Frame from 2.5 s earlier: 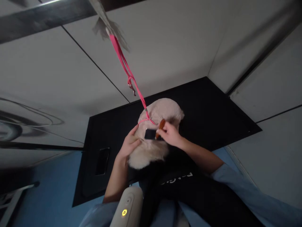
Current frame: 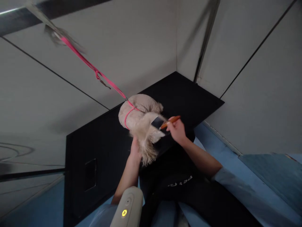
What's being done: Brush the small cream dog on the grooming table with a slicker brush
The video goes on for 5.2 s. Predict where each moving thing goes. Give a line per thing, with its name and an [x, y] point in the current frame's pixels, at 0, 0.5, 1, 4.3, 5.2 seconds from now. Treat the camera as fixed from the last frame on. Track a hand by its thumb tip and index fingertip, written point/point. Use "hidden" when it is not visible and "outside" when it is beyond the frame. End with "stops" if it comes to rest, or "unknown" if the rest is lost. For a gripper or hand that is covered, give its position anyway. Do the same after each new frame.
slicker brush with orange-brown handle: [164, 125] [157, 132] [169, 120] [146, 141] [153, 141]
small cream dog: [143, 121] [142, 120] [143, 119] hidden [142, 115]
left hand: [138, 128]/[148, 129] [142, 131]/[147, 133] [147, 134]/[142, 133] unknown
right hand: [165, 125]/[167, 125] [163, 127]/[164, 128] [167, 123]/[167, 125] [158, 148]/[152, 150] [152, 150]/[150, 152]

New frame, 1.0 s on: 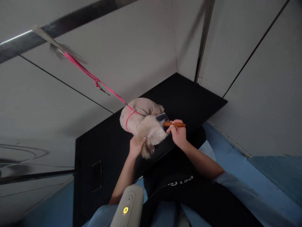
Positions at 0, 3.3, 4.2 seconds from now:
slicker brush with orange-brown handle: [168, 123] [145, 144] [154, 144]
right hand: [166, 126]/[167, 128] [156, 152]/[152, 153] [152, 154]/[150, 155]

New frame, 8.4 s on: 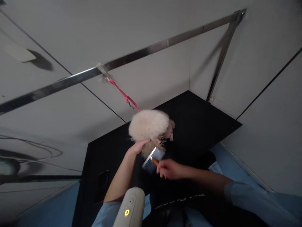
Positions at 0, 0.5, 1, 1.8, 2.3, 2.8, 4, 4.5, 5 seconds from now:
slicker brush with orange-brown handle: [155, 161] [160, 149] [164, 176] [160, 167] [180, 135] [167, 139] [203, 128] [186, 131] [209, 140]
small cream dog: [151, 128] [153, 130] [156, 132] [156, 134] [160, 131] [163, 124] [168, 123] [166, 126] hidden
right hand: [161, 169]/[158, 172] [160, 165]/[156, 165] [167, 178]/[163, 182] [159, 169]/[161, 168] [176, 142]/[176, 143] [176, 136]/[176, 137] [197, 127]/[196, 129] [196, 131]/[197, 133] [204, 134]/[203, 138]

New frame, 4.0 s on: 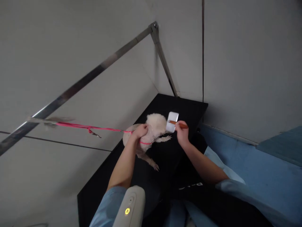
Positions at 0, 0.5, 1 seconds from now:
slicker brush with orange-brown handle: [175, 123] [163, 133] [185, 131]
right hand: [168, 126]/[170, 127] [170, 129]/[173, 130] [178, 128]/[181, 131]

